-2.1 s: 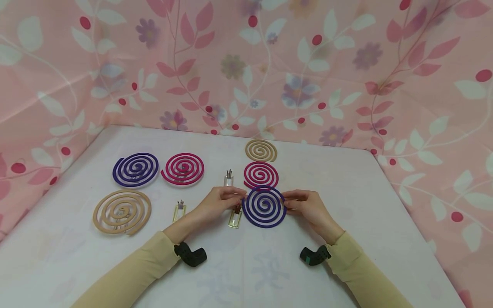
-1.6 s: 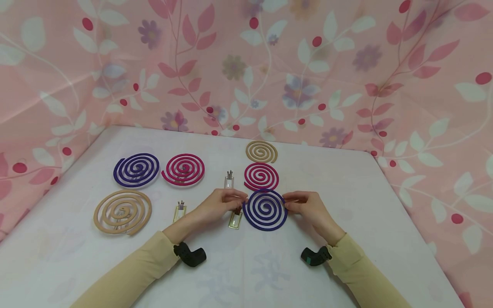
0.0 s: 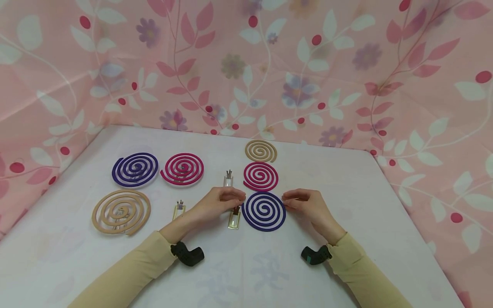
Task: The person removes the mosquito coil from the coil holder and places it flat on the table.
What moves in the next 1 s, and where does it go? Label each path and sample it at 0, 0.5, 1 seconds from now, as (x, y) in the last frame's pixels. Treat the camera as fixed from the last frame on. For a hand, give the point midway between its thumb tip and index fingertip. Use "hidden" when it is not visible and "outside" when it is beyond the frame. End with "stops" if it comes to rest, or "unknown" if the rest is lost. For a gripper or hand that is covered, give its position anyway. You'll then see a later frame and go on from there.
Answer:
left hand: (240, 200) (241, 200) (205, 161)
right hand: (283, 200) (284, 200) (286, 175)

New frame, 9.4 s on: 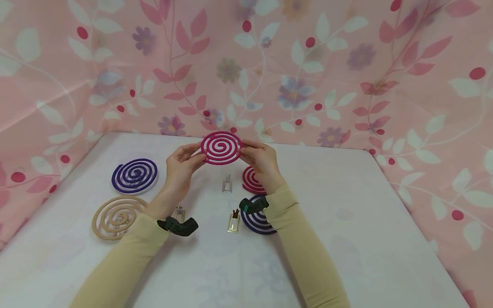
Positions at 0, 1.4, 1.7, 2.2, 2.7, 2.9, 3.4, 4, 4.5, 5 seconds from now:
magenta mosquito coil: (221, 147) (264, 138) (272, 137) (283, 136) (291, 140) (293, 143) (294, 148) (294, 157) stops
left hand: (200, 148) (246, 137) (254, 137) (263, 138) (272, 145) (274, 147) (276, 151) (278, 158) (280, 161) (281, 162)
right hand: (240, 143) (283, 136) (292, 136) (302, 136) (308, 140) (310, 142) (311, 148) (312, 156) stops

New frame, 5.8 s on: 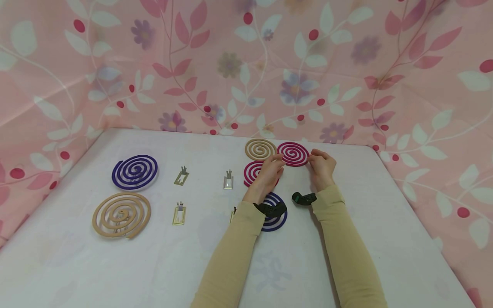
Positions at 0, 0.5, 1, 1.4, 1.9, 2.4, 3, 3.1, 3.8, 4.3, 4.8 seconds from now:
left hand: (283, 158) (274, 141) (265, 127) (265, 122) (265, 116) (262, 119) (186, 121) (174, 125) (112, 172) (100, 186) (99, 197)
right hand: (309, 154) (317, 139) (321, 125) (314, 122) (306, 118) (294, 118) (241, 134) (233, 137) (182, 154) (157, 172) (142, 198)

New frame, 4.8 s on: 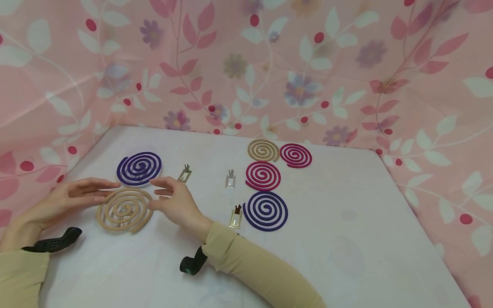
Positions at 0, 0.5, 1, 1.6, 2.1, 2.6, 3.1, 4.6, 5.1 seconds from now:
beige mosquito coil: (125, 210) (125, 210) (125, 211) (126, 209) (127, 208) (126, 207) (128, 204) (144, 185) (148, 183)
left hand: (103, 192) (102, 197) (105, 198) (107, 199) (107, 199) (106, 197) (106, 194) (120, 178) (124, 176)
right hand: (145, 194) (143, 204) (142, 209) (141, 212) (141, 211) (140, 211) (143, 208) (162, 183) (168, 181)

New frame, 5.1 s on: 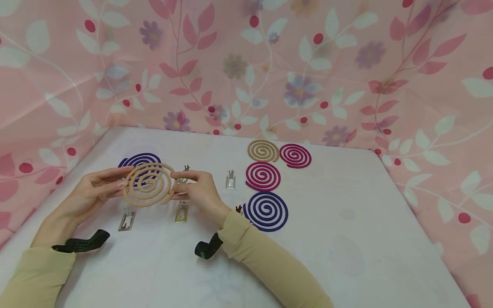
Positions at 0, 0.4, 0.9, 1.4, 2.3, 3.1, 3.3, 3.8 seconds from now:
beige mosquito coil: (149, 185) (161, 185) (181, 186) (195, 186) (226, 182) (253, 173) (259, 171) (273, 166)
left hand: (124, 177) (137, 178) (156, 179) (171, 180) (205, 174) (233, 163) (239, 160) (256, 155)
right hand: (169, 182) (180, 182) (199, 183) (211, 184) (243, 181) (271, 170) (277, 167) (292, 162)

